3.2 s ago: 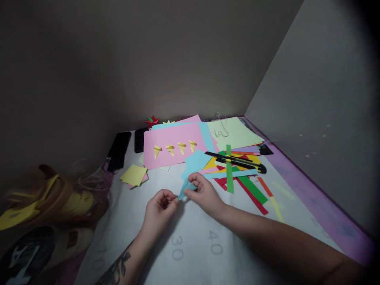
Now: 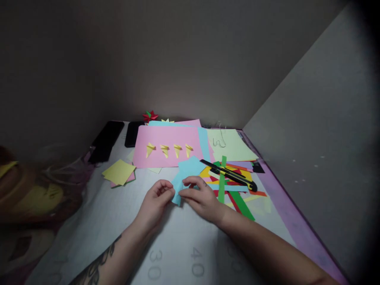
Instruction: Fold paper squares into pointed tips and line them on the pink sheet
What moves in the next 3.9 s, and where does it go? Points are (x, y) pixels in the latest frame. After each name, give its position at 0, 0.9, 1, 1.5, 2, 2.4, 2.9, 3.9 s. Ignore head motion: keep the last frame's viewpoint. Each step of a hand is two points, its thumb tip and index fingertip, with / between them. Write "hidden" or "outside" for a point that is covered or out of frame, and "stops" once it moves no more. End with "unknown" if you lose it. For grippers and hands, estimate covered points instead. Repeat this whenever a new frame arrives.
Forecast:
light blue folded paper square: (178, 194) (184, 197) (184, 197) (185, 191) (184, 190) (184, 190) (183, 190) (181, 196)
left hand: (177, 189)/(172, 189) (178, 202)/(184, 199) (177, 202)/(183, 199) (178, 199)/(180, 198) (176, 197)/(177, 197) (176, 198)/(175, 200) (183, 197)/(179, 190) (181, 195)/(180, 197)
right hand: (188, 195)/(178, 197) (191, 196)/(186, 197) (189, 197)/(184, 197) (190, 193)/(186, 194) (188, 191)/(188, 194) (188, 193)/(189, 195) (184, 193)/(190, 189) (184, 197)/(185, 203)

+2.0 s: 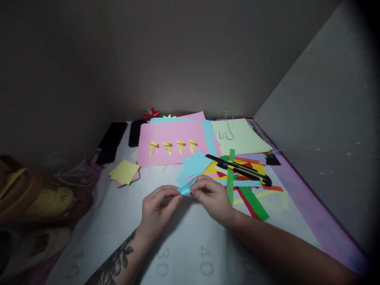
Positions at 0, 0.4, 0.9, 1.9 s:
left hand: (179, 196)/(180, 196) (179, 196)/(178, 199) (187, 195)/(183, 188) (185, 193)/(184, 195)
right hand: (191, 189)/(191, 192) (191, 191)/(192, 193) (188, 191)/(194, 186) (188, 195)/(190, 201)

